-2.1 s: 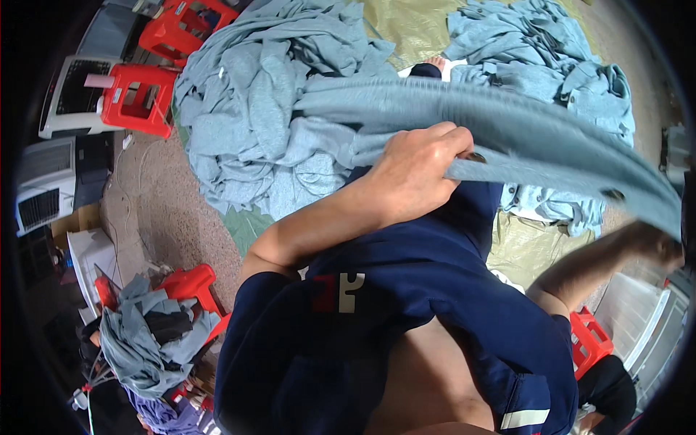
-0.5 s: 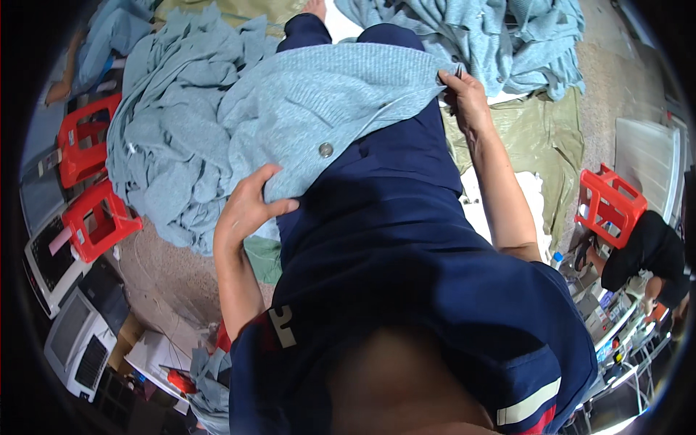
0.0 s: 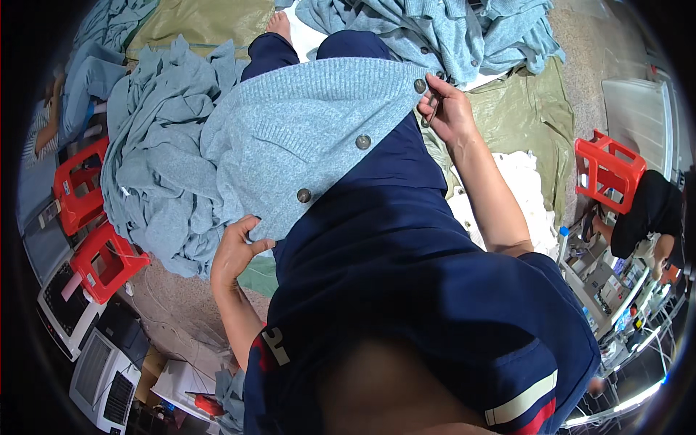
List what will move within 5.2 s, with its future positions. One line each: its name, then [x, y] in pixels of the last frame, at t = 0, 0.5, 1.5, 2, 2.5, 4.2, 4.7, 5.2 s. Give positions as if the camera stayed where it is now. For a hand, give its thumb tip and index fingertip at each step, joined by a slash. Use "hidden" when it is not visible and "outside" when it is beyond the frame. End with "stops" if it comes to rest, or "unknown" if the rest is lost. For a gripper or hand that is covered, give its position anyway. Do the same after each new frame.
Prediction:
light blue buttoned cardigan: [304, 130] [297, 137] [271, 140] [206, 139] [414, 13] [297, 135] [243, 154] [233, 175]
small black thread snips: [433, 109] [429, 113] hidden hidden hidden hidden hidden [269, 110]
left hand: [274, 246]/[262, 230] [261, 237]/[258, 224] [269, 181]/[255, 167] [67, 337]/[54, 295] unknown
right hand: [428, 75]/[428, 81] [423, 74]/[425, 79] [304, 158]/[284, 141] unknown

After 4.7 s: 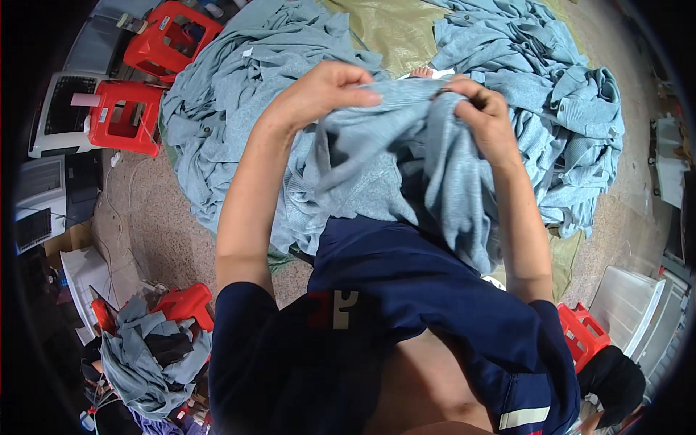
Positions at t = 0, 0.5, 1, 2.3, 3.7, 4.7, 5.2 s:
light blue buttoned cardigan: [397, 152] [393, 160] [419, 172] [412, 186] [402, 178] [387, 184] [387, 145]
small black thread snips: hidden [460, 148] [427, 203] [429, 158] hidden [435, 152] [447, 152]
left hand: [381, 101]/[373, 105] [377, 108]/[378, 104] [392, 131]/[394, 125] [392, 156]/[385, 133] [299, 130]/[297, 132] [404, 158]/[399, 135] [405, 142]/[409, 133]
right hand: [448, 108]/[438, 96] [448, 126]/[432, 103] [407, 160]/[409, 153] [410, 154]/[411, 139] [475, 164]/[477, 153] [409, 151]/[413, 125] [424, 145]/[437, 142]

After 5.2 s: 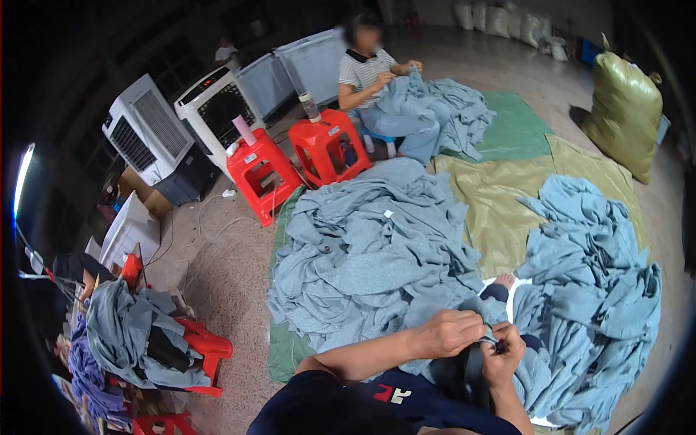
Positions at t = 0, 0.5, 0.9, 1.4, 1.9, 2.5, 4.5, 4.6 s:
light blue buttoned cardigan: [462, 332] [454, 341] [469, 357] [466, 344] [479, 337] [471, 350] [478, 351] [477, 351]
small black thread snips: [499, 347] [515, 348] [550, 355] [531, 360] [460, 366] [477, 352] [486, 358] [486, 356]
left hand: [475, 333]/[480, 328] [411, 289]/[412, 282] [424, 295]/[423, 296] [426, 309]/[429, 306] [461, 335]/[463, 331] [454, 344]/[449, 332] [464, 352]/[467, 335] [464, 353]/[468, 335]
right hand: [485, 339]/[495, 339] [511, 349]/[513, 338] [538, 353]/[541, 341] [523, 351]/[526, 341] [461, 350]/[465, 342] [463, 349]/[473, 343] [471, 350]/[478, 336] [470, 349]/[478, 333]

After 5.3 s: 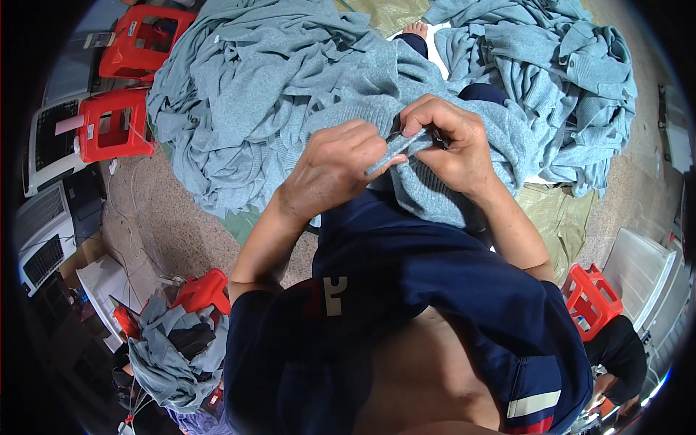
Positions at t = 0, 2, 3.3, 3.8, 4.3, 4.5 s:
light blue buttoned cardigan: [419, 147] [592, 31] [578, 64] stops
light blue buttoned cardigan: hidden [277, 86] [464, 117] [647, 260] [375, 151] [390, 152]
small black thread snips: [439, 138] hidden hidden hidden hidden outside
left hand: [396, 163]/[370, 156] [282, 97]/[266, 89] [360, 102]/[366, 90] [576, 332]/[579, 318] [250, 194]/[273, 167] [257, 195]/[270, 185]
right hand: [413, 143]/[412, 130] [620, 63]/[621, 62] [617, 168]/[608, 141] unknown

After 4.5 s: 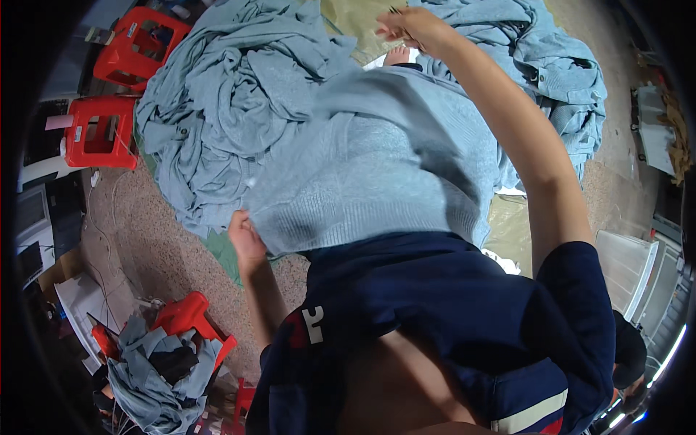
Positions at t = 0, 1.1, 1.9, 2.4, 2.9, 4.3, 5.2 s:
light blue buttoned cardigan: [375, 169] [438, 156] [424, 155] [430, 146] [418, 157] [396, 158] [399, 146]
small black thread snips: [394, 14] [562, 172] hidden hidden [503, 208] hidden [505, 231]
left hand: [246, 206]/[260, 197] [427, 60]/[430, 53] [448, 174]/[453, 161] [386, 86]/[396, 81] [401, 174]/[411, 146] [346, 114]/[342, 116] [320, 98]/[316, 99]
right hand: [389, 21]/[390, 27] [546, 164]/[550, 161] [458, 160]/[448, 156] [527, 155]/[532, 148] [489, 202]/[491, 194] [489, 219]/[500, 211] [504, 217]/[502, 218]

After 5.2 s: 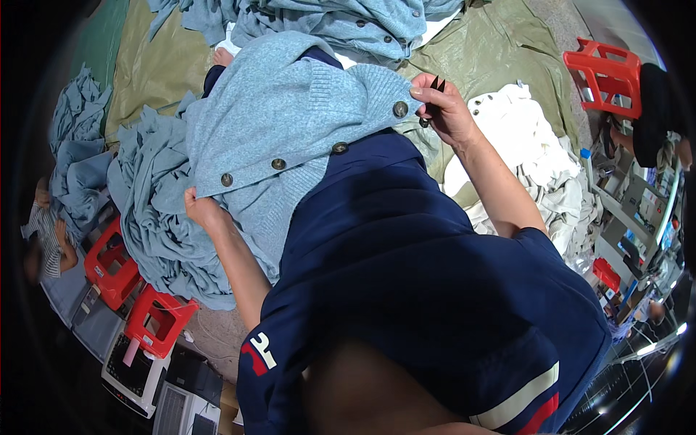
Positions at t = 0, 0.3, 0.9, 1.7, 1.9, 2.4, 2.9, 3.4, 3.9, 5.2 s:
light blue buttoned cardigan: [288, 125] [287, 128] [278, 142] [303, 115] [313, 97] [234, 196] [244, 187] [228, 207] [241, 195] [228, 184]
small black thread snips: [432, 100] [449, 105] [341, 109] outside [508, 15] [396, 20] [223, 96] [241, 201] [222, 170] hidden
left hand: [203, 184]/[200, 191] [203, 183]/[196, 184] [244, 191]/[232, 192] [430, 165]/[430, 150] [308, 111]/[306, 93] [184, 170]/[189, 162] [195, 213]/[197, 208] [194, 201]/[201, 189] [211, 206]/[198, 200] [208, 227]/[207, 218]
right hand: [413, 90]/[414, 91] [440, 80]/[440, 78] [359, 104]/[344, 92] outside outside [296, 158]/[279, 140] [223, 118]/[216, 118] [222, 190]/[202, 199] [229, 183]/[207, 183] [264, 163]/[235, 174]

